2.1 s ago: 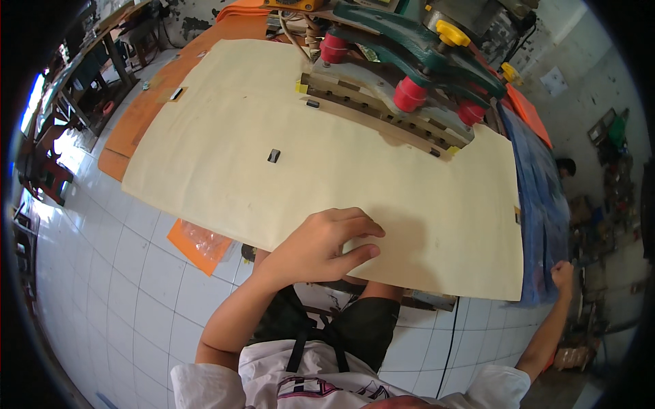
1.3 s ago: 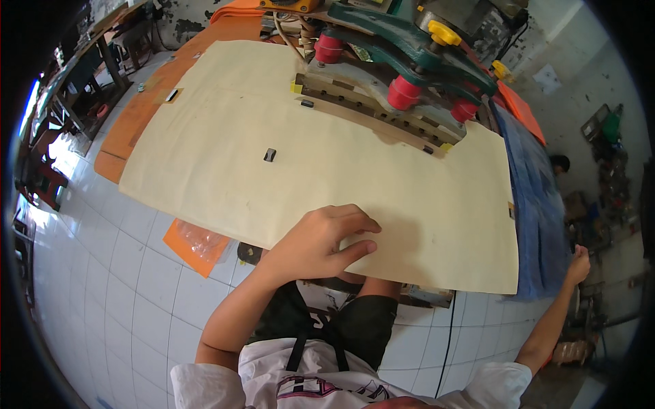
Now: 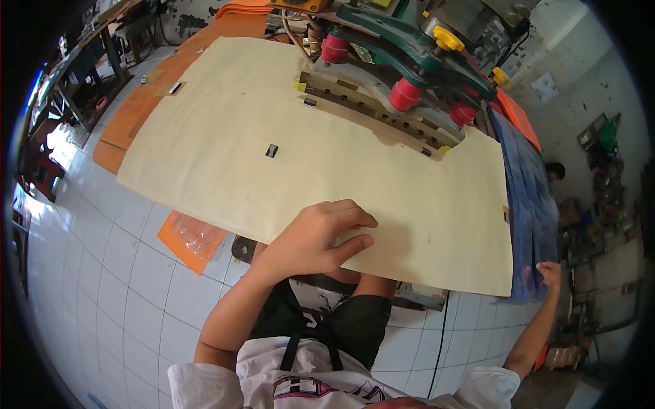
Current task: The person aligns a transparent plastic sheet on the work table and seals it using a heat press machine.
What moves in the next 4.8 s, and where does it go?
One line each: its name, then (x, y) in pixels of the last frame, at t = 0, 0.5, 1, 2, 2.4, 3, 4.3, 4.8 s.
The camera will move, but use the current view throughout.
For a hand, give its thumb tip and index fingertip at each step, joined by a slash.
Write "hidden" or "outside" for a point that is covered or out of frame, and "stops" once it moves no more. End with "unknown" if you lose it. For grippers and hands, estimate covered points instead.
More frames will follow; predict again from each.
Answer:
transparent plastic sheet: (536, 215) (540, 217) (534, 233) (373, 270) (355, 261) (346, 244) (334, 219) (337, 219)
left hand: (364, 241)/(368, 227) (365, 241)/(369, 227) (361, 242)/(366, 227) (279, 289)/(260, 260) (275, 274)/(251, 243) (253, 265)/(236, 243) (209, 374)/(206, 376) (217, 365)/(214, 366)
right hand: (535, 264)/(537, 263) (556, 258)/(558, 256) (540, 261)/(552, 251) (443, 304)/(457, 299) (433, 297)/(446, 285) (417, 298)/(426, 291) (399, 297)/(406, 291) (402, 298)/(408, 294)

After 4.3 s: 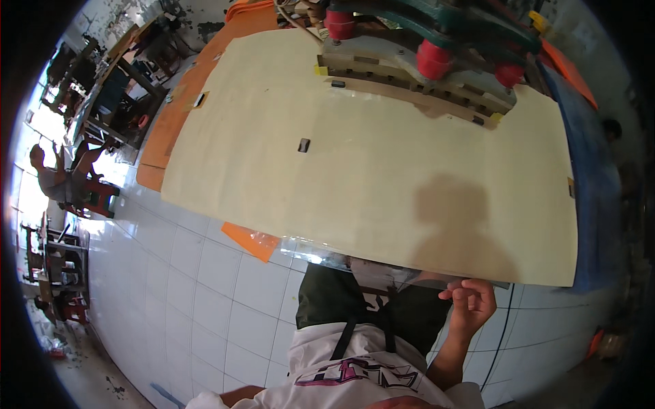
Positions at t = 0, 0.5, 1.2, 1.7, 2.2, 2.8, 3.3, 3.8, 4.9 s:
transparent plastic sheet: (389, 204) (393, 204) (392, 207) (393, 205) (393, 204) (397, 197) (388, 193) (384, 194) (383, 192)
left hand: (273, 357)/(270, 358) (281, 348)/(278, 349) (281, 347)/(280, 346) (281, 347)/(280, 345) (270, 381)/(276, 383) (334, 126)/(330, 111) (333, 132)/(337, 114) (332, 133)/(338, 114) (331, 123)/(336, 108)
right hand: (457, 290)/(465, 282) (460, 291)/(467, 285) (463, 288)/(471, 283) (466, 291)/(474, 286) (473, 298)/(481, 280) (510, 264)/(495, 241) (486, 160)/(485, 154) (490, 167)/(490, 158) (481, 174)/(485, 150)

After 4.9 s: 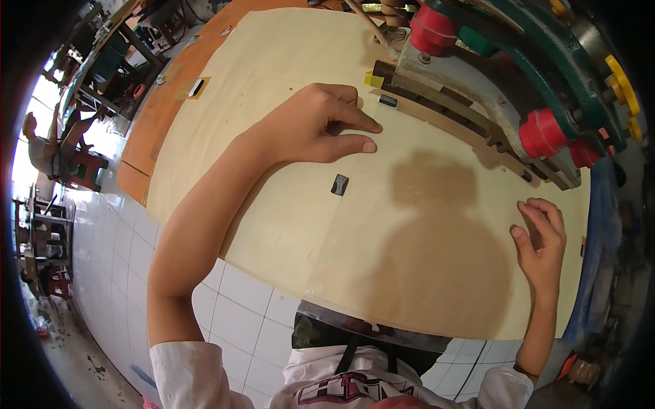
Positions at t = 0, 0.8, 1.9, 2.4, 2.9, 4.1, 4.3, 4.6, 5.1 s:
transparent plastic sheet: (414, 240) (428, 240) (438, 244) (434, 243) (427, 237) (429, 239) (430, 237) (435, 239) (434, 242)
left hand: (367, 150)/(375, 130) (358, 153)/(367, 126) (349, 148)/(358, 118) (353, 148)/(359, 118) (359, 151)/(367, 110) (358, 151)/(367, 113) (359, 150)/(367, 114) (354, 148)/(363, 121) (351, 144)/(361, 119)
right hand: (513, 230)/(523, 205) (509, 231)/(519, 207) (511, 219)/(526, 194) (512, 216)/(526, 190) (512, 215)/(527, 188) (517, 215)/(529, 197) stops

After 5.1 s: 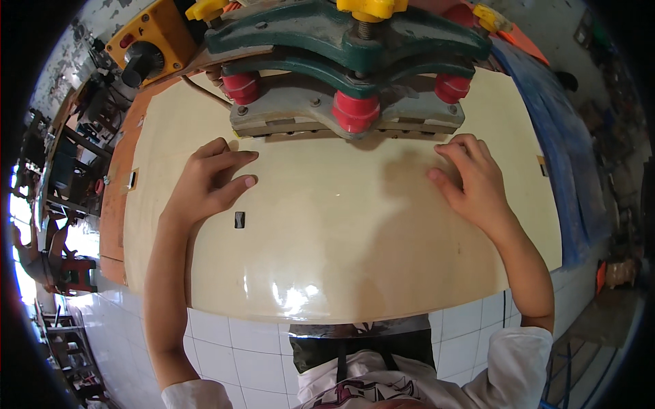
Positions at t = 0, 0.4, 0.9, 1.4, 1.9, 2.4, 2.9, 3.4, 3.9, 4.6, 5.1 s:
transparent plastic sheet: (350, 235) (349, 233) (347, 235) (347, 231) (347, 220) stops
left hand: (249, 181)/(250, 157) (249, 182)/(249, 157) (252, 184)/(250, 158) (252, 182)/(252, 158) (239, 176)/(227, 158) (217, 224)/(207, 192) (213, 225)/(212, 210) stops
right hand: (435, 174)/(442, 151) (433, 174)/(442, 151) (434, 173)/(442, 151) (438, 171)/(446, 149) (451, 181)/(458, 169) (559, 202)/(565, 189) (562, 198)/(565, 197) (566, 191)/(569, 192) (567, 209)/(568, 198) (569, 231)/(569, 197) (577, 241)/(576, 220)

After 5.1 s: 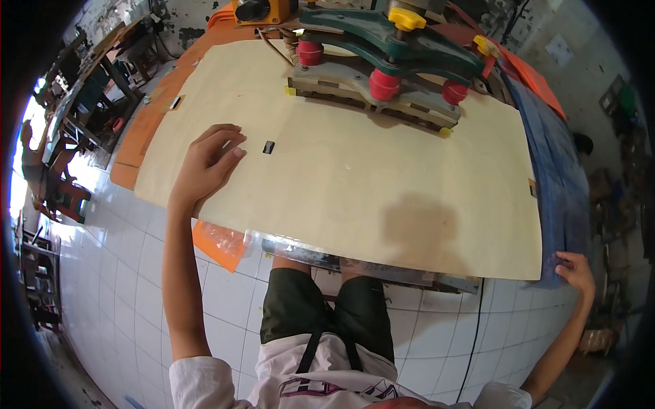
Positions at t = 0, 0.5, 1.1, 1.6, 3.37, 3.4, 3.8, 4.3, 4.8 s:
transparent plastic sheet: hidden hidden (559, 198) (561, 201) (565, 212) (564, 212) (565, 215) (559, 208) (587, 196)
left hand: (240, 152)/(240, 142) (238, 150)/(239, 139) (238, 151)/(240, 142) (238, 149)/(238, 139) (530, 293)/(549, 272) (531, 291)/(549, 270) (533, 273)/(555, 253) stops
right hand: (558, 272)/(560, 253) (560, 277)/(561, 261) (561, 280)/(564, 271) (562, 278)/(564, 274) (593, 191)/(595, 197) (589, 191)/(591, 196) (590, 208)/(591, 205) (573, 215)/(570, 213) unknown

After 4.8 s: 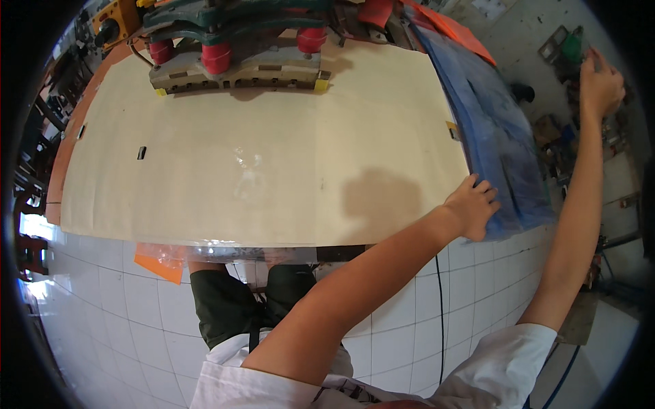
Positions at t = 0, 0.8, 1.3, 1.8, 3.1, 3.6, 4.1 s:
transparent plastic sheet: (527, 133) (488, 146) (486, 145) (487, 144) (444, 179) (339, 207) (314, 216)
left hand: (477, 227)/(494, 204) (472, 141)/(472, 135) (470, 144)/(471, 129) (472, 144)/(475, 127) (401, 230)/(413, 211) (157, 363)/(154, 359) (104, 379)/(106, 380)
right hand: (586, 53)/(592, 48) (506, 156)/(504, 146) (477, 130)/(478, 119) (468, 112)/(467, 100) (456, 98)/(460, 89) stops

